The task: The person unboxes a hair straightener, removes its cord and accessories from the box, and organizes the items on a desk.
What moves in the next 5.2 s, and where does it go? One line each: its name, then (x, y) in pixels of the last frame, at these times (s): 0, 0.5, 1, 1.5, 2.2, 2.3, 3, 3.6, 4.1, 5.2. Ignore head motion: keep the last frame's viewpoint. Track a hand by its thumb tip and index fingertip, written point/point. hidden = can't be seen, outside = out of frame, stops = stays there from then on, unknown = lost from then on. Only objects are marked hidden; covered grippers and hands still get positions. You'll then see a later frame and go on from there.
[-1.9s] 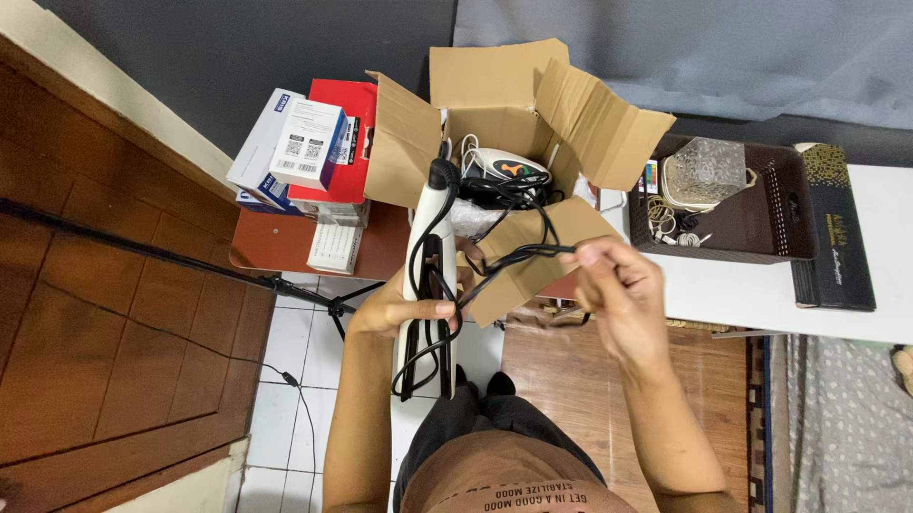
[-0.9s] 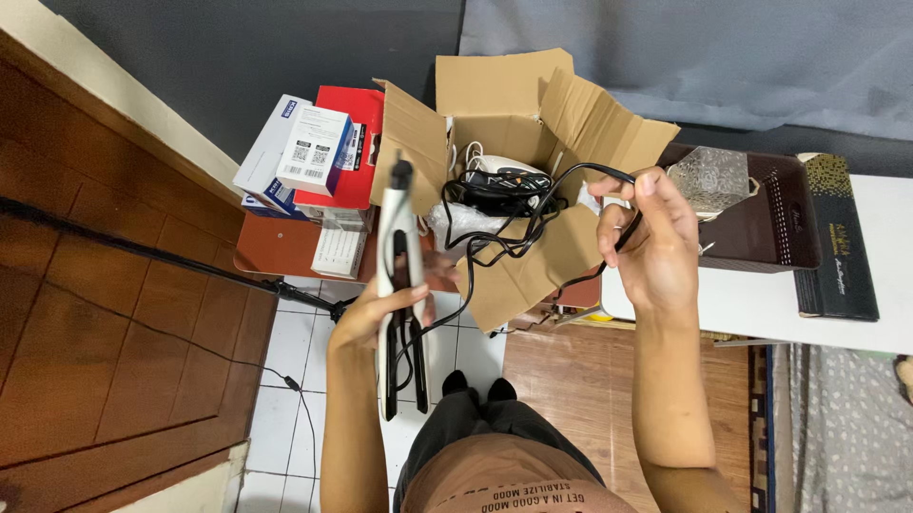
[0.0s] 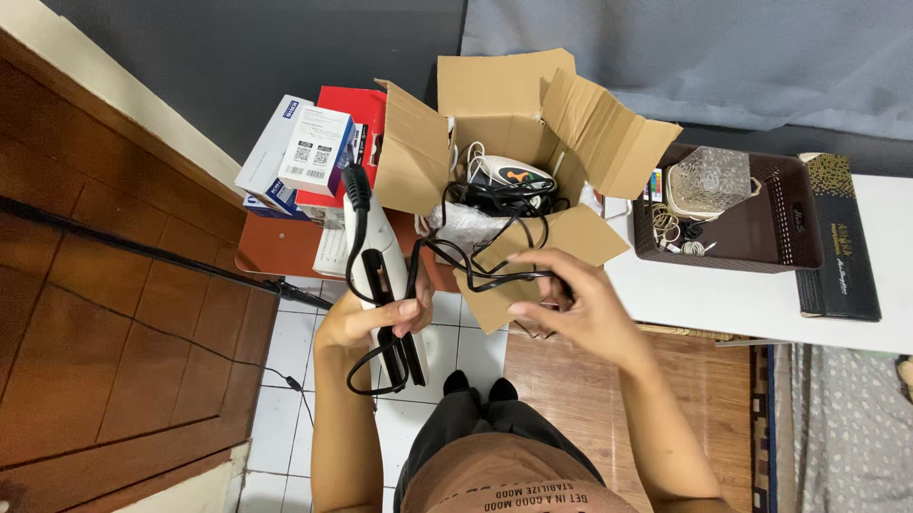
white hair straightener with black cord: (379, 282) (340, 288) (300, 280) (332, 282) (482, 294) (486, 294) (320, 232) (306, 245) (453, 301) (197, 267)
black power cord: (502, 259) (505, 246) (508, 250) (506, 252) (533, 259) (533, 259) (504, 257) (501, 264) (514, 263) (503, 262)
left hand: (414, 308)/(419, 303) (385, 328)/(391, 314) (355, 319)/(358, 303) (386, 302)/(379, 281) (516, 304)/(502, 281) (516, 308)/(502, 281) (376, 234)/(335, 208) (358, 255)/(334, 218) (497, 317)/(479, 303) (157, 234)/(182, 236)
right hand: (516, 310)/(514, 267) (543, 264)/(536, 262) (552, 268)/(541, 282) (543, 268)/(543, 294) (548, 252)/(541, 267) (549, 253)/(538, 263) (531, 289)/(512, 297) (543, 320)/(523, 314) (519, 292)/(512, 293) (520, 300)/(514, 314)

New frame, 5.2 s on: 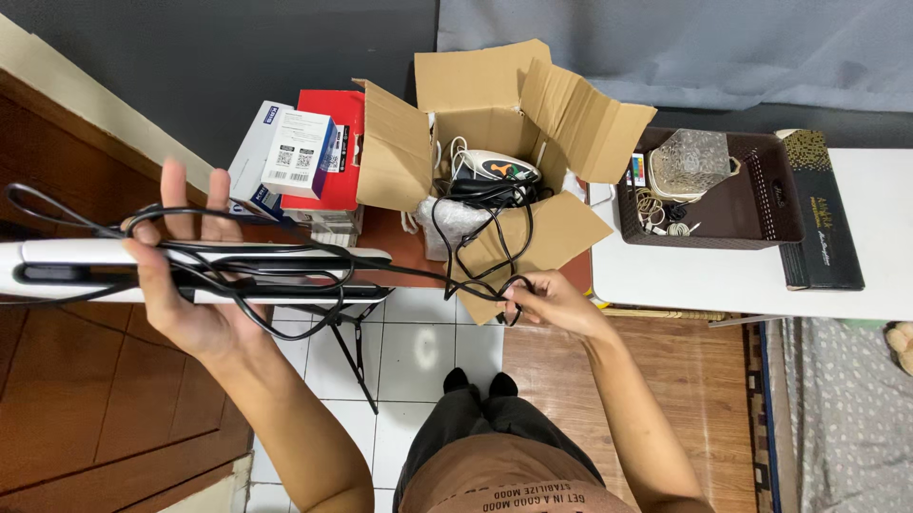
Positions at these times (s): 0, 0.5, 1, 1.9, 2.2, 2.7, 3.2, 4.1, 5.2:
white hair straightener with black cord: (178, 271) (334, 259) (463, 298) (266, 241) (240, 246) (384, 277) (459, 300) (439, 265) (325, 238)
black power cord: (491, 254) (490, 254) (508, 248) (491, 255) (489, 259) (492, 258) (497, 247) (511, 234) (526, 115)
left hand: (136, 239)/(161, 240) (385, 275)/(362, 244) (509, 308)/(490, 285) (324, 241)/(305, 229) (265, 220)/(244, 210) (433, 292)/(401, 263) (493, 309)/(479, 287) (476, 282)/(469, 276) (373, 265)/(362, 236)
right hand: (509, 291)/(505, 305) (515, 289)/(509, 295) (506, 274)/(500, 285) (514, 298)/(496, 299) (518, 337)/(487, 322) (508, 317)/(506, 328) (504, 296)/(508, 311) (514, 275)/(509, 284) (557, 97)/(565, 96)

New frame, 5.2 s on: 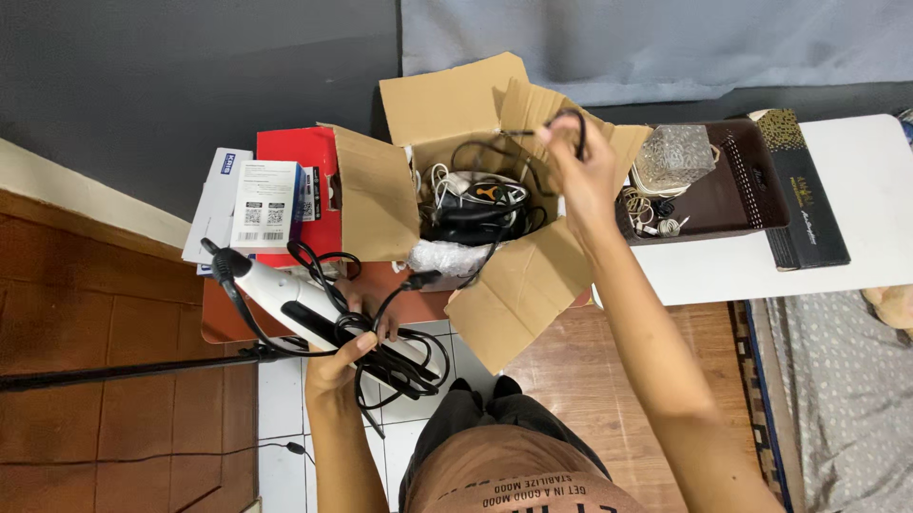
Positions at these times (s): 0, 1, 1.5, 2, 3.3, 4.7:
white hair straightener with black cord: (317, 319) (389, 322) (424, 318) (443, 376) (473, 415) (439, 398)
black power cord: (511, 154) (477, 192) stops
left hand: (372, 341)/(355, 308) (425, 326)/(408, 292) (463, 309)/(451, 291) (483, 397)/(480, 363) (514, 422)/(516, 404) (474, 391)/(471, 379)
right hand: (543, 137)/(551, 134) (494, 234)/(493, 193) (484, 332)/(489, 324) (518, 364)/(506, 356) (534, 438)/(526, 399) (541, 238)/(547, 224)

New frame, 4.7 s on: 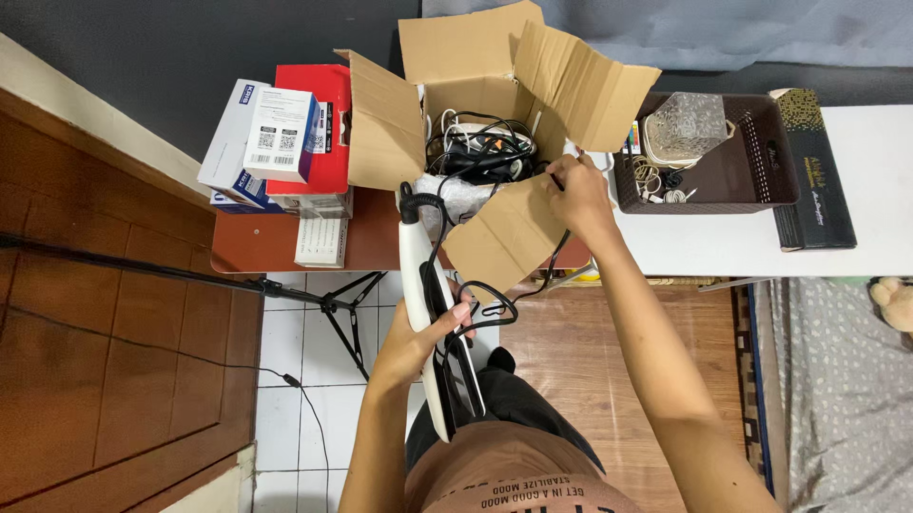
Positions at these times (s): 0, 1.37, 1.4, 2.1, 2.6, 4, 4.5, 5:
white hair straightener with black cord: (432, 313) (425, 302) (421, 300) (443, 298) (478, 313) (449, 275) (436, 266) (420, 260)
left hand: (467, 307)/(465, 301) (439, 295)/(442, 276) (438, 295)/(440, 275) (489, 304)/(472, 280) (521, 311)/(509, 302) (473, 268)/(472, 249) (457, 256)/(452, 236) (462, 267)/(432, 222)
right hand: (547, 182)/(554, 169) (569, 285)/(560, 316) (567, 286)/(559, 315) (531, 326)/(520, 286) (532, 278)/(533, 254) (563, 256)/(537, 250) (508, 267)/(504, 245) (476, 281)/(458, 241)

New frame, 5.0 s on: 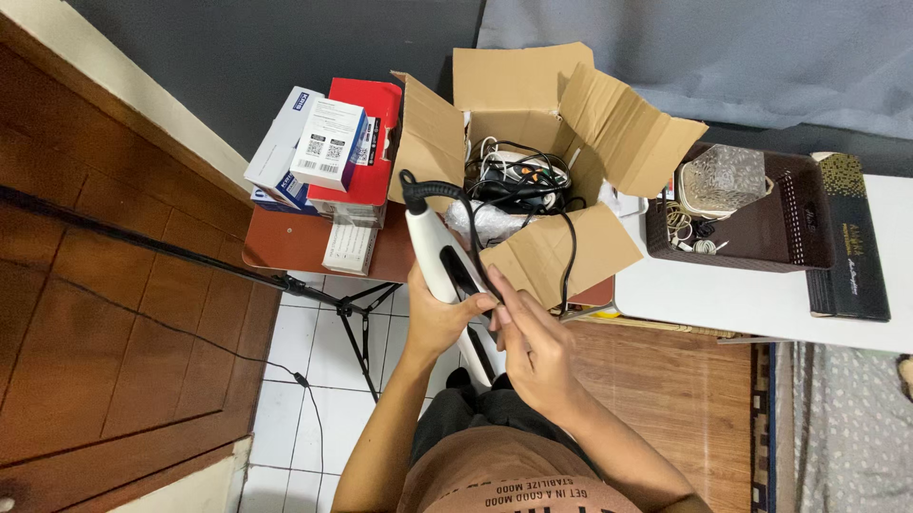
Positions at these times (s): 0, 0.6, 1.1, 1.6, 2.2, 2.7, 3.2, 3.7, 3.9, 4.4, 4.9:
white hair straightener with black cord: (454, 282) (431, 267) (423, 263) (379, 248) (400, 237) (470, 282) (479, 298) (480, 307) (483, 310) (482, 303) (472, 293)
left hand: (494, 294)/(468, 246) (459, 247)/(454, 241) (431, 233)/(439, 232) (341, 199)/(368, 201) (411, 202)/(413, 204) (497, 263)/(492, 250) (488, 268)/(509, 277) (507, 293)/(517, 291) (506, 300)/(513, 300) (482, 276)/(511, 277) (478, 258)/(487, 251)
right hand: (504, 308)/(493, 268) (486, 327)/(474, 296) (493, 327)/(487, 308) (506, 328)/(496, 316) (488, 358)/(491, 347) (510, 306)/(499, 293) (540, 254)/(544, 247) (546, 233)/(551, 223) (541, 231)/(546, 217) (501, 207)/(505, 202) (487, 225)/(480, 219)

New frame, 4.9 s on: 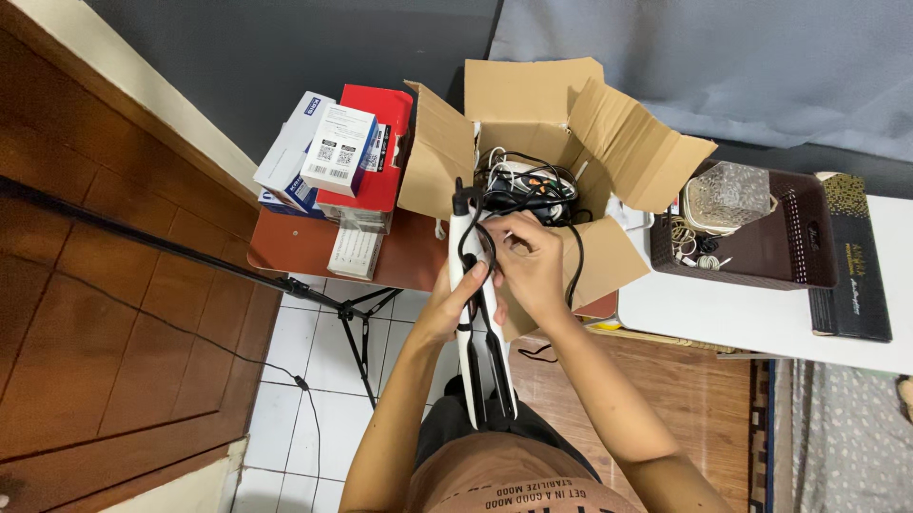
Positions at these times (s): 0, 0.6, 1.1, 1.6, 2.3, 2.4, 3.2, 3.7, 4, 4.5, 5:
white hair straightener with black cord: (475, 301) (450, 286) (409, 263) (406, 259) (419, 251) (423, 253) (466, 275) (452, 269) (432, 264) (430, 260) (421, 250)
left hand: (482, 266)/(491, 259) (464, 258)/(467, 248) (408, 241)/(416, 249) (398, 235)/(396, 210) (432, 214)/(417, 199) (443, 217)/(429, 205) (479, 242)/(485, 234) (451, 227)/(458, 217) (423, 220)/(431, 212) (408, 214)/(419, 189) (391, 203)/(392, 196)
right hand: (492, 233)/(485, 227) (487, 257)/(477, 241) (499, 302)/(484, 290) (488, 314)/(468, 313) (485, 335)/(477, 322) (482, 323)/(473, 314) (492, 198)/(484, 210) (473, 203)/(460, 197) (463, 249)/(459, 230) (453, 283)/(452, 294) (484, 309)/(464, 302)

